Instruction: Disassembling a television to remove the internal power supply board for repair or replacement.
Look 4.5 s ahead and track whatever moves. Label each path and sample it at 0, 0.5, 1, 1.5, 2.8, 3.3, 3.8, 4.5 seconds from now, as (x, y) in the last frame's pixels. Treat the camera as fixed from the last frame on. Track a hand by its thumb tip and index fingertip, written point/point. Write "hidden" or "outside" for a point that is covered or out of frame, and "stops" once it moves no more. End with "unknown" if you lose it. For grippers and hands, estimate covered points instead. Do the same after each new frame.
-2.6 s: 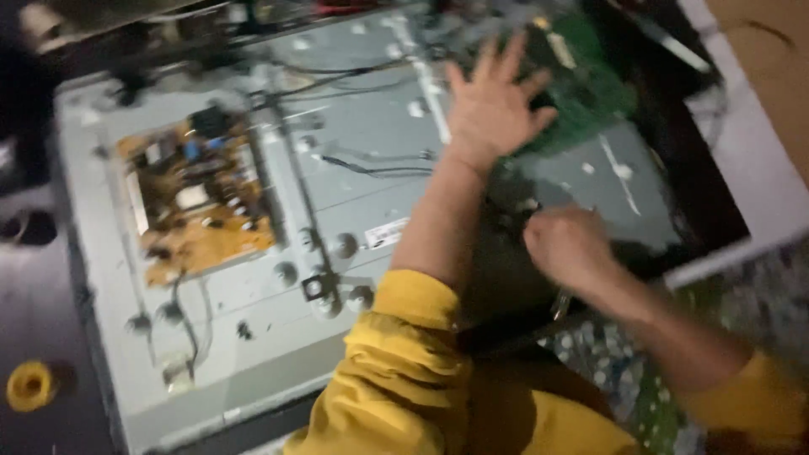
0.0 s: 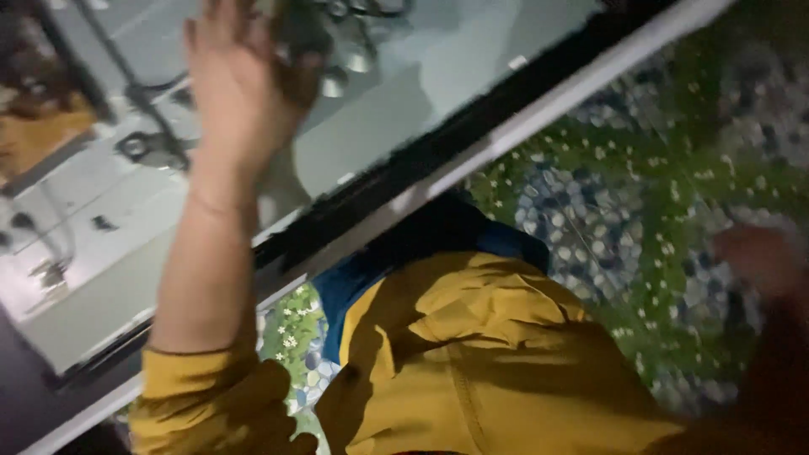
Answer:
long black cable: (239, 77) (239, 77) (292, 58) (297, 33) (223, 40) (117, 36) stops
left hand: (315, 67)/(294, 1) (268, 124)/(239, 85) (302, 159)/(262, 106) (280, 139)/(258, 117) unknown
right hand: (727, 261)/(727, 256) (612, 101)/(615, 92) (401, 34)/(424, 29) (423, 15)/(441, 16) (336, 35)/(338, 17) outside outside (588, 29)/(578, 9)

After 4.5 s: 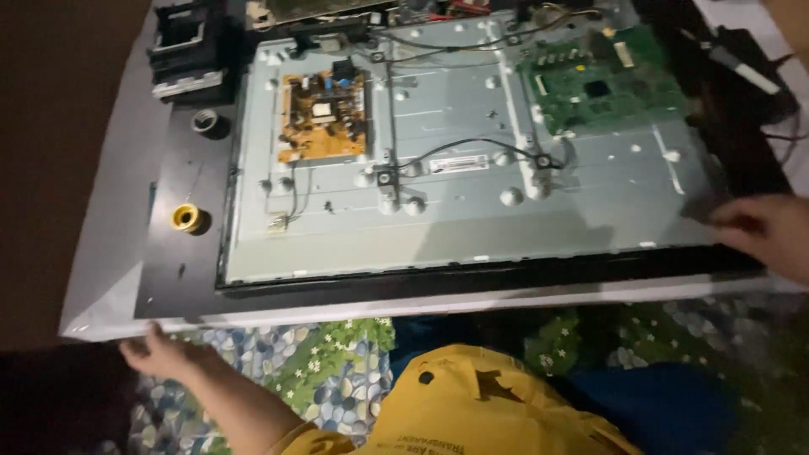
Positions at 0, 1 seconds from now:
left hand: (152, 328)/(120, 336) (172, 326)/(148, 330)
right hand: (725, 238)/(720, 220) (693, 245)/(690, 239)

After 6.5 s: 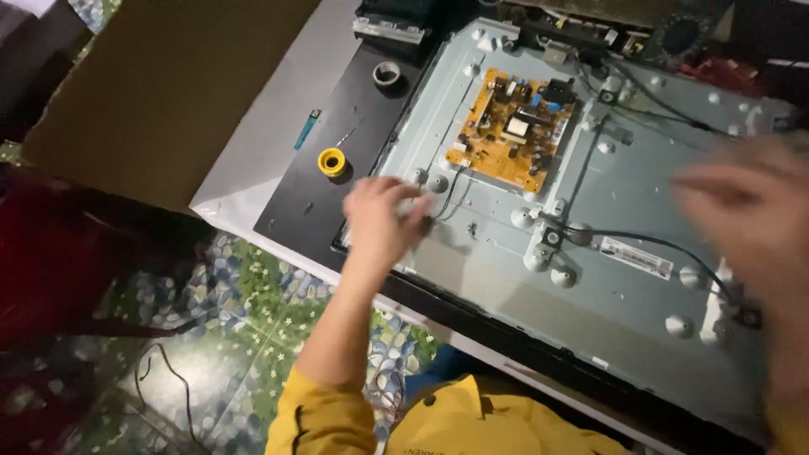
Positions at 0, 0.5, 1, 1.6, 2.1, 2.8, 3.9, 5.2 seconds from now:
left hand: (422, 201)/(413, 194) (450, 173)/(438, 174) (449, 174)/(439, 177) (447, 171)/(436, 177) (444, 174)/(440, 178) (448, 176)/(443, 183) (452, 169)/(444, 173) (458, 175)/(444, 175)
right hand: (637, 185)/(632, 171) (465, 175)/(449, 145) (456, 176)/(441, 146) (458, 177)/(439, 147) (458, 175)/(443, 149) (457, 172)/(440, 147) (458, 152)/(443, 148) (470, 176)/(445, 148)

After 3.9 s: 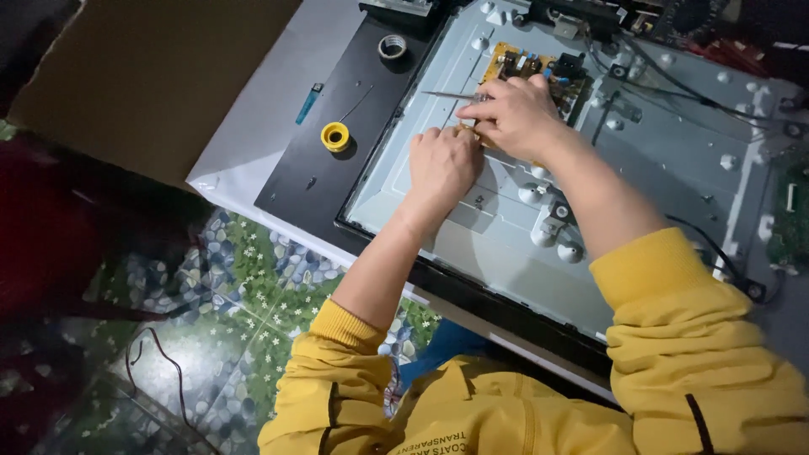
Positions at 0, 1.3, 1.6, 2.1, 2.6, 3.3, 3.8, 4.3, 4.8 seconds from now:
clear-handled tester screwdriver: (460, 96) (467, 98) (464, 99) (468, 102) (465, 86) (515, 137) (508, 141) (509, 141) (516, 129)
left hand: (475, 142)/(466, 146) (480, 149)/(465, 148) (481, 145)/(469, 154) (480, 154)/(472, 156) (462, 136)/(471, 134) (466, 145)/(477, 134) (468, 145)/(475, 135) (474, 149)/(478, 136) (473, 138)/(477, 128)
right hand: (481, 123)/(464, 118) (493, 150)/(466, 118) (493, 148)/(465, 117) (493, 151)/(466, 118) (504, 123)/(471, 106) (542, 140)/(529, 131) (541, 145)/(523, 139) (532, 147)/(518, 143) (543, 131)/(519, 113)

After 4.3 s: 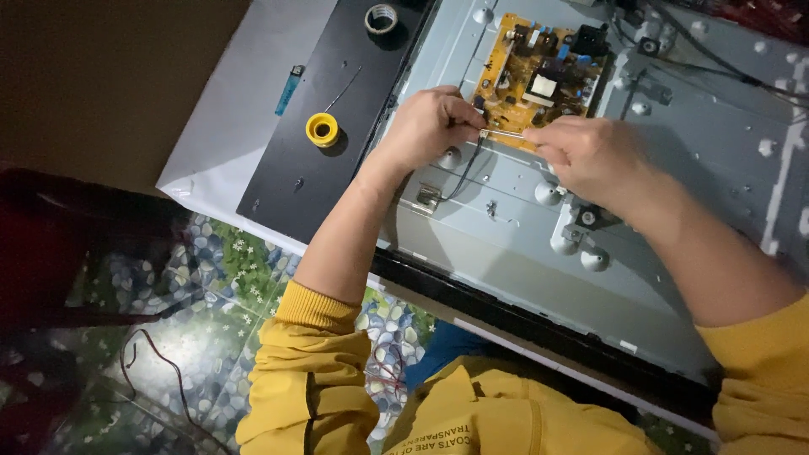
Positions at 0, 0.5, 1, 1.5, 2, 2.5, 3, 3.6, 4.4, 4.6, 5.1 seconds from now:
clear-handled tester screwdriver: (518, 134) (529, 124) (522, 57) (522, 61) (517, 51) (506, 62) (503, 66) (522, 55) (503, 138) (501, 137) (510, 135)
left hand: (477, 142)/(482, 126) (478, 132)/(482, 120) (477, 128)/(477, 120) (491, 114)/(480, 113) (487, 111)/(483, 112) (456, 141)/(485, 106) (465, 142)/(488, 105) (472, 149)/(456, 140) (479, 153)/(465, 151) (479, 150)/(469, 153) (482, 159)/(471, 162)
right hand: (545, 141)/(529, 136) (562, 127)/(533, 105) (522, 39)/(518, 34) (531, 25)/(517, 55) (522, 25)/(517, 39) (516, 27)/(511, 39) (512, 30)/(505, 55) (537, 8)/(531, 28) (497, 131)/(502, 121) (497, 129)/(505, 119) (498, 130)/(503, 109)

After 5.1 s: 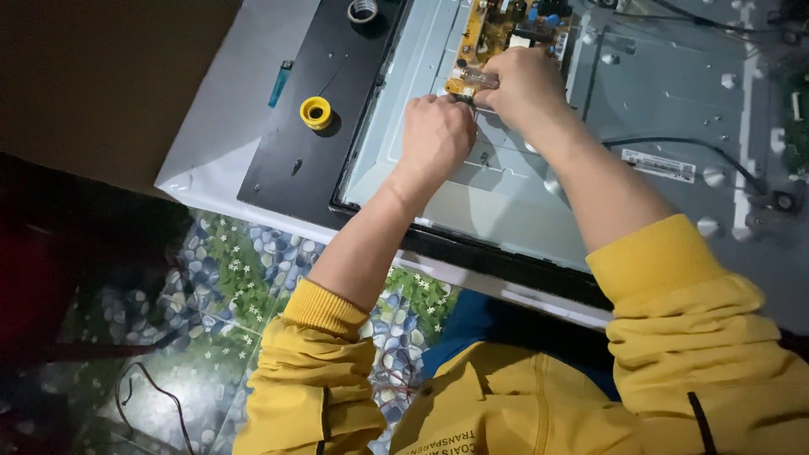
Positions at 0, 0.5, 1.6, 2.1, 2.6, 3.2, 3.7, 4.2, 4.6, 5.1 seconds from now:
orange power supply board: (512, 42) (512, 42) (512, 42) (512, 42) (523, 51) (524, 49) (535, 48) (518, 29) (483, 11) (474, 19)
clear-handled tester screwdriver: (490, 80) (490, 80) (602, 140) stops
short black wire with white connector: (455, 121) (455, 121) (455, 121) (451, 130) (461, 143) hidden hidden hidden hidden hidden
left hand: (471, 121)/(461, 128) (470, 122)/(458, 131) (485, 63)/(510, 31) (489, 75)/(500, 32) (477, 88)/(505, 66) (482, 38)/(444, 9) (509, 52)/(494, 57) (484, 59)/(474, 48) (465, 56)/(459, 44) (458, 58)/(455, 53)
right hand: (483, 99)/(485, 80) (484, 104)/(486, 83) (512, 112)/(508, 108) (485, 97)/(482, 99) (485, 98)/(474, 105) (500, 79)/(484, 82) (494, 80)/(484, 91) (481, 85)/(470, 93) (474, 93)/(462, 102) (472, 93)/(460, 108)

